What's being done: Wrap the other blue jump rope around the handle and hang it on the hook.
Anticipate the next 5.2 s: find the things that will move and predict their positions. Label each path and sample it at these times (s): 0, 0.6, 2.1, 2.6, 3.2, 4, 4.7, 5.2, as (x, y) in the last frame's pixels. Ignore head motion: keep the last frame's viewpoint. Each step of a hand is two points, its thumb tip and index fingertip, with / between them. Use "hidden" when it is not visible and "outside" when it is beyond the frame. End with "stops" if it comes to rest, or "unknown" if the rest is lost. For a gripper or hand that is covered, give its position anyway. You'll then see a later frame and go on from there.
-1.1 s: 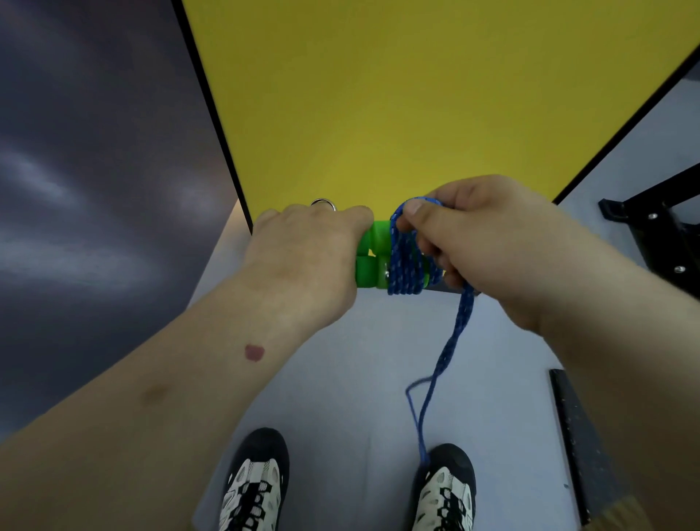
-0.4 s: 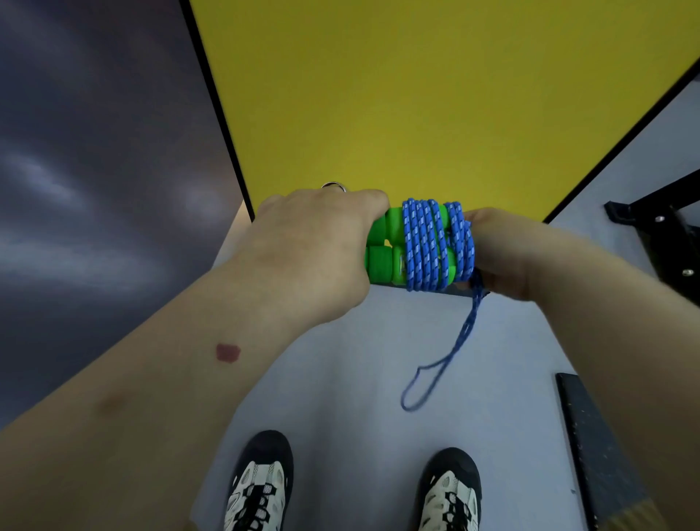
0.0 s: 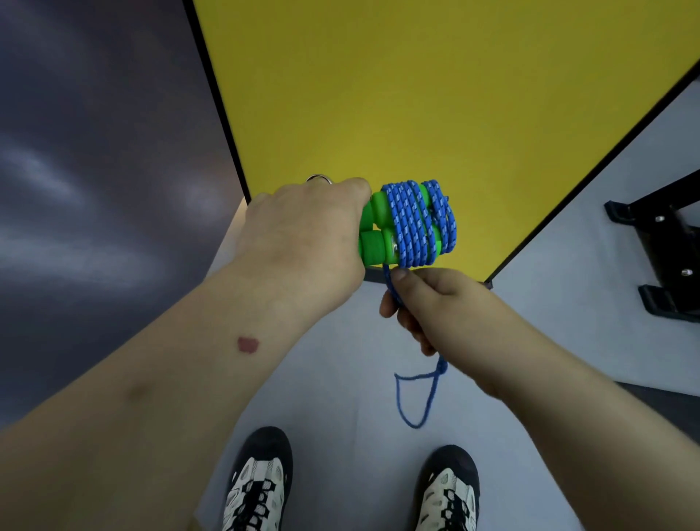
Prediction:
blue jump rope with green handles: (387, 227) (386, 253) (380, 235) (380, 256) (378, 285) (373, 203) (349, 178) (339, 175)
left hand: (329, 247)/(346, 224) (337, 256)/(357, 238) (376, 275)/(352, 231) (327, 260)/(349, 238) (335, 294)/(372, 262) (395, 206)/(346, 224) (380, 162)/(378, 201) (384, 195)/(377, 191)
right hand: (394, 270)/(385, 316) (400, 238)/(410, 262) (381, 290)/(409, 315) (389, 247)/(423, 275) (384, 238)/(412, 237) (380, 261)/(388, 283) (401, 258)/(386, 232) (391, 260)/(400, 235)

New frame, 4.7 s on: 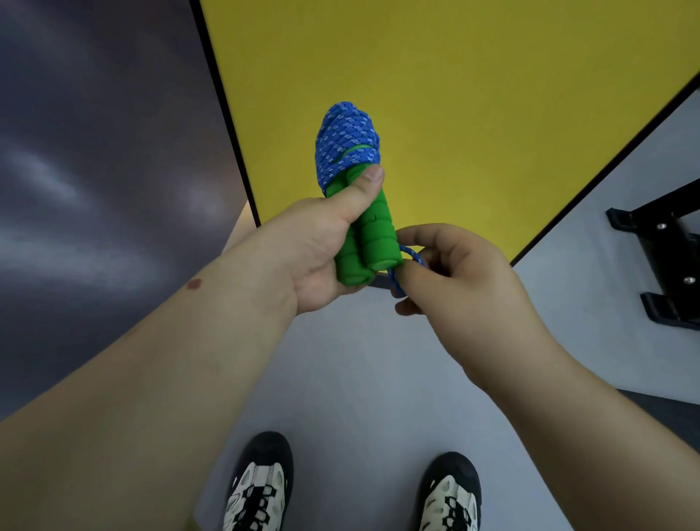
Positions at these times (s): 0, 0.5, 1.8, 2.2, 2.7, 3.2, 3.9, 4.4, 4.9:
blue jump rope with green handles: (355, 186) (345, 183) (389, 201) (390, 236) (386, 233) (404, 280) (393, 194) hidden hidden
left hand: (386, 170)/(383, 209) (389, 203)/(382, 199) (383, 214)/(410, 213) (388, 194)/(394, 180) (410, 250)/(398, 203) (402, 201)/(412, 183) (372, 105)/(392, 99) unknown
right hand: (405, 265)/(391, 239) (396, 267)/(405, 242) (397, 245)/(393, 234) (392, 283)/(394, 240) (421, 184)/(418, 197) (417, 147)/(406, 171) (421, 99)/(406, 83) unknown

